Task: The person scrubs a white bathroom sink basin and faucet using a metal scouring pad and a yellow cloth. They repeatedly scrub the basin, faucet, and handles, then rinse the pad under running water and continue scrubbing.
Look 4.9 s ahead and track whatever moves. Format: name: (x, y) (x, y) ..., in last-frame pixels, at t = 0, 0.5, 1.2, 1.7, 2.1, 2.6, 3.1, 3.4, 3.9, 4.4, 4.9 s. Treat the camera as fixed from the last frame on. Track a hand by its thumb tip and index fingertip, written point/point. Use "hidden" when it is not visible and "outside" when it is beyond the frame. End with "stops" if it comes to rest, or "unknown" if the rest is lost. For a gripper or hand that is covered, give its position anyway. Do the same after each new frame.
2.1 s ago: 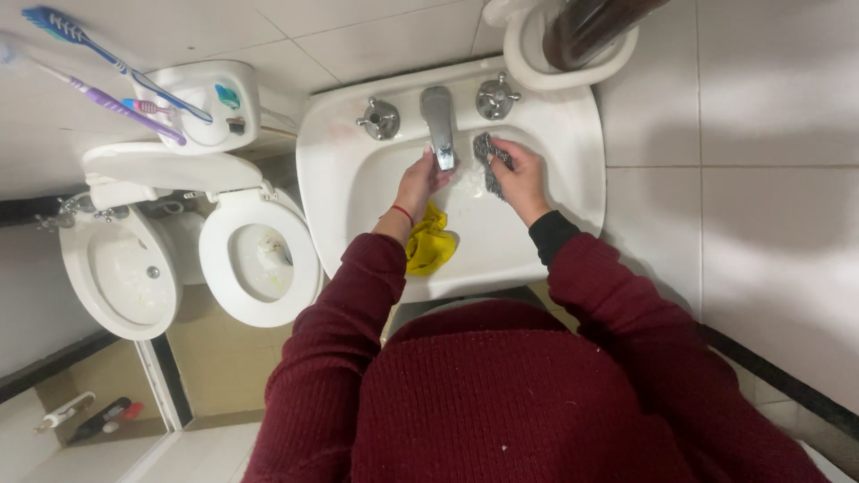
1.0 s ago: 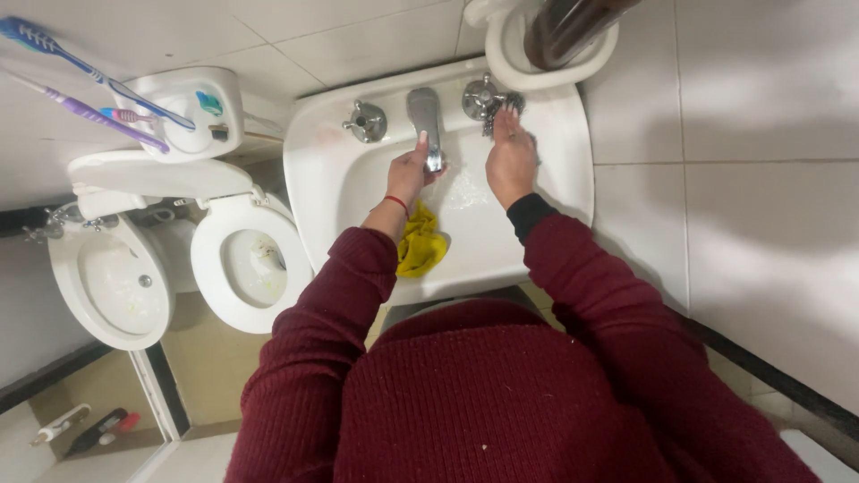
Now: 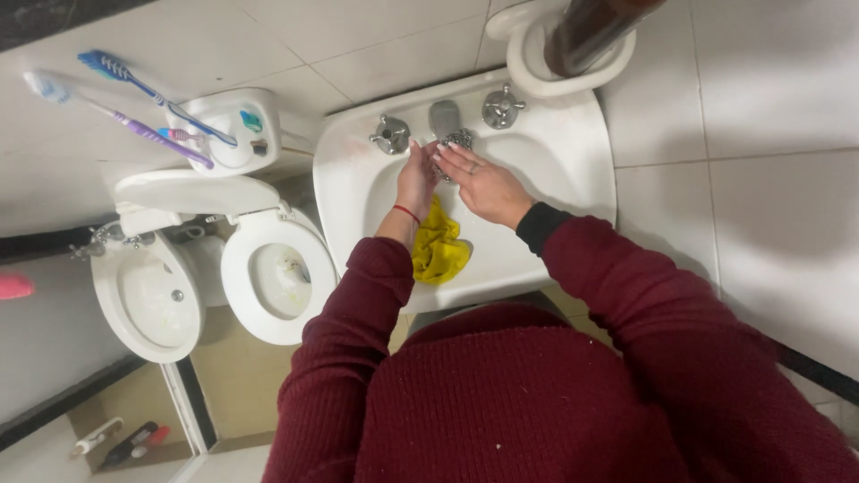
metal scouring pad: (454, 148) (452, 151) (512, 156) (518, 94) (503, 89) (537, 123) (494, 107) (503, 90) (495, 96) (484, 96) (485, 101)
left hand: (408, 139)/(438, 140) (415, 126)/(431, 131) (434, 154)/(437, 153) (457, 161)/(461, 139) (466, 151)/(470, 123) (479, 158)/(480, 127) (482, 148)/(478, 113) (481, 130)/(504, 87) (480, 130)/(489, 85) (489, 153)/(486, 119) (451, 199)/(461, 153)
right hand: (463, 180)/(437, 156) (456, 188)/(435, 166) (507, 145)/(499, 126) (519, 79)/(513, 70) (504, 85)/(498, 85) (518, 88)/(504, 95) (510, 101)/(491, 98) (548, 111)/(546, 103) (516, 91)/(512, 89) (491, 99)/(497, 103) (487, 114)/(497, 111)

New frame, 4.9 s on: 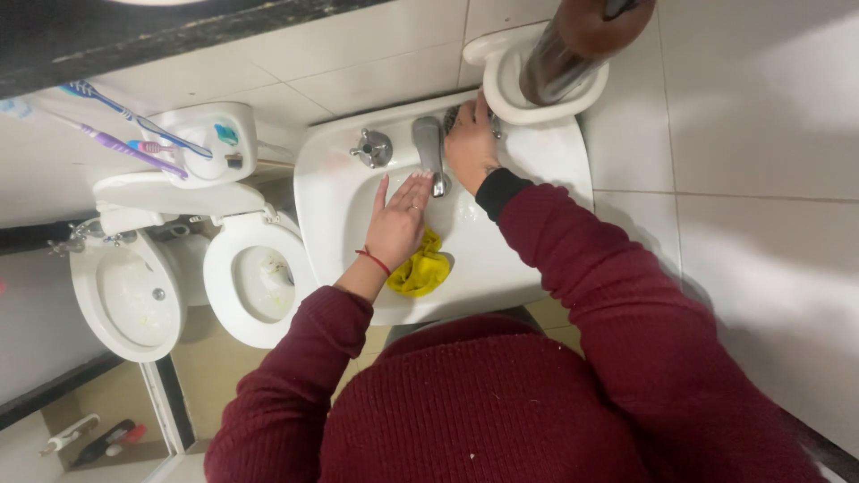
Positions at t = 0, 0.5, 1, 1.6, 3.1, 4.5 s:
metal scouring pad: (456, 121) (464, 112) (513, 133) (481, 124) (476, 108) (401, 148)
left hand: (421, 218)/(430, 174) (389, 236)/(389, 197) (384, 233)/(385, 196) (378, 233)/(377, 196) (370, 243)/(370, 209) (379, 241)/(370, 212)
right hand: (459, 133)/(469, 130) (445, 144)/(450, 145) (465, 119)/(486, 108) (440, 119)/(454, 122) (443, 128)/(450, 129) (418, 143)/(410, 133)

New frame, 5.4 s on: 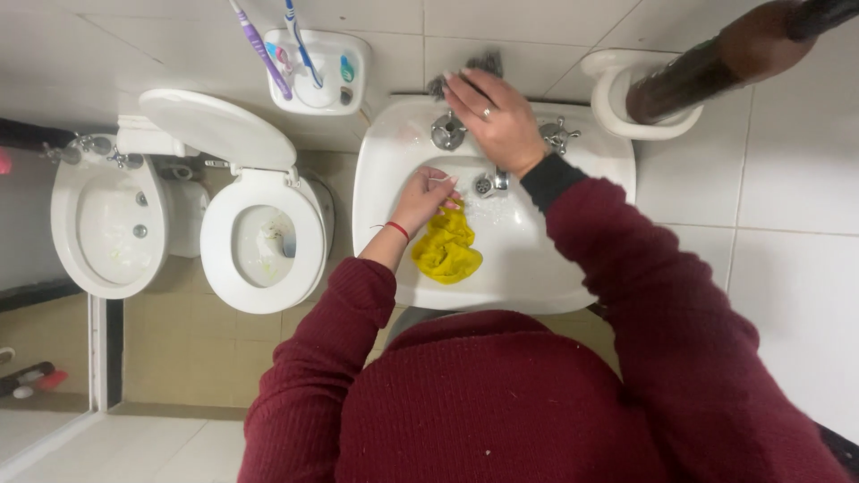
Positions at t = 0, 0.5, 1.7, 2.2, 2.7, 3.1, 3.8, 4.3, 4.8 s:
metal scouring pad: (468, 75) (492, 83) (482, 71) (506, 75) (484, 68) (488, 146) (478, 193) (517, 210) (617, 145)
left hand: (453, 179)/(445, 178) (431, 195)/(432, 192) (427, 193)/(429, 193) (418, 199)/(423, 198) (412, 203)/(416, 202) (418, 204)/(420, 206) (441, 215)/(444, 219) (496, 182)/(493, 183) (512, 166)/(518, 172)
right hand: (467, 108)/(448, 92) (511, 109)/(477, 84) (498, 99)/(463, 73) (523, 105)/(485, 80) (504, 98)/(479, 78) (502, 153)/(483, 136) (480, 192)/(486, 184) (520, 205)/(519, 191) (625, 150)/(626, 132)

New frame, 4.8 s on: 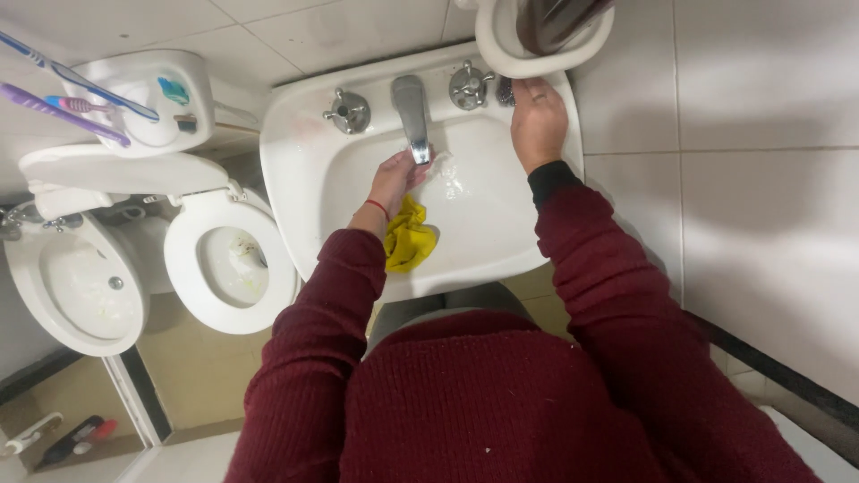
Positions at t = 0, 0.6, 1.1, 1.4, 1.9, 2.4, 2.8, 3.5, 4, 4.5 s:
metal scouring pad: (510, 91) (509, 97) (532, 130) (504, 111) (523, 224) (493, 194) (501, 184) (469, 212) (412, 192) (417, 194)
left hand: (413, 147)/(426, 149) (412, 158)/(416, 152) (403, 164)/(407, 163) (388, 184)/(396, 183) (386, 201)/(392, 200) (393, 234)/(389, 220) (402, 257)/(397, 229) (394, 229)/(393, 212) (384, 211)/(378, 192) (412, 187)/(402, 183)
right hand: (521, 95)/(514, 75) (501, 119)/(505, 81) (507, 155)/(520, 116) (483, 136)/(493, 93) (489, 248)/(496, 218) (485, 214)/(480, 191) (487, 210)/(479, 182) (471, 210)/(459, 192) (404, 177)/(405, 170) (467, 193)/(459, 184)

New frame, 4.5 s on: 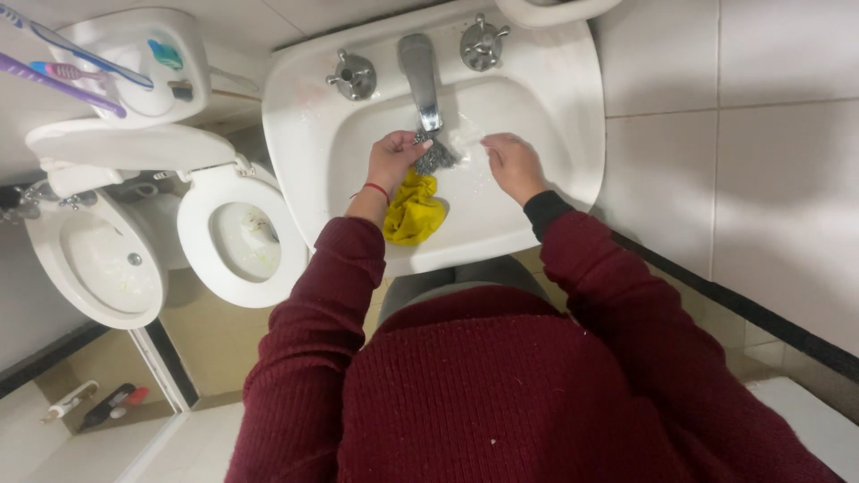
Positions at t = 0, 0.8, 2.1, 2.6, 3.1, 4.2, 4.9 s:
metal scouring pad: (432, 153) (369, 156) (488, 31) (452, 29) (461, 27) (451, 121) (469, 28)
left hand: (427, 145)/(416, 141) (366, 150)/(357, 151) (424, 109)/(435, 109) (412, 138)/(422, 133) (412, 144)/(421, 142) (399, 139)/(407, 133) (404, 153)/(414, 139)
right hand: (485, 152)/(477, 141) (444, 161)/(433, 148) (491, 49)/outside (445, 58)/(435, 34) (455, 78)/(453, 22) (453, 123)/(457, 101) (461, 72)/(457, 29)

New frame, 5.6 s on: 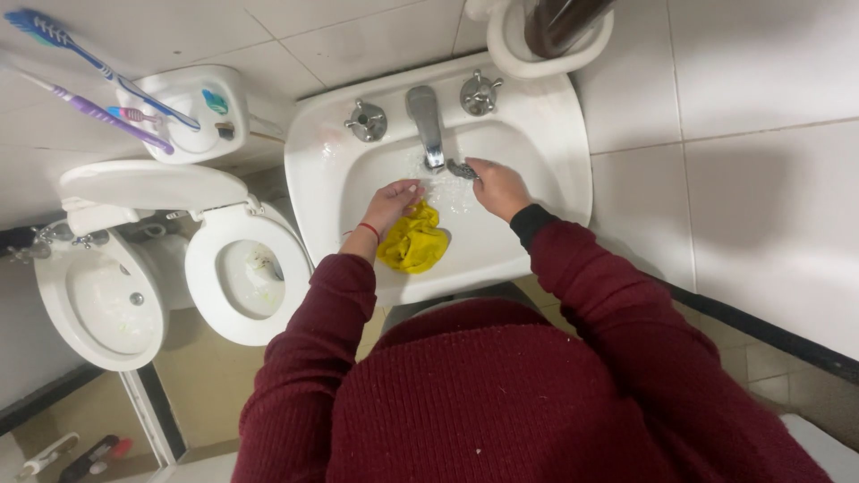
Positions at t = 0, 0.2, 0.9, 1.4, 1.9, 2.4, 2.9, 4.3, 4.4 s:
metal scouring pad: (462, 169) (430, 174) (466, 93) (471, 81) (455, 100) (464, 185) (488, 195) (482, 202) (483, 201)
left hand: (413, 187)/(416, 181) (413, 189)/(415, 182) (421, 190)/(428, 182) (401, 196)/(408, 188) (404, 192)/(412, 185) (420, 195)/(423, 196) (462, 205)/(448, 172) (445, 167)/(447, 169) (441, 164)/(446, 169)
right hand: (477, 178)/(462, 161) (441, 179)/(444, 179) (476, 117)/(467, 90) (450, 102)/(462, 85) (457, 133)/(449, 109) (480, 189)/(464, 174) (502, 195)/(491, 177) (492, 200)/(482, 183) (493, 198)/(483, 182)

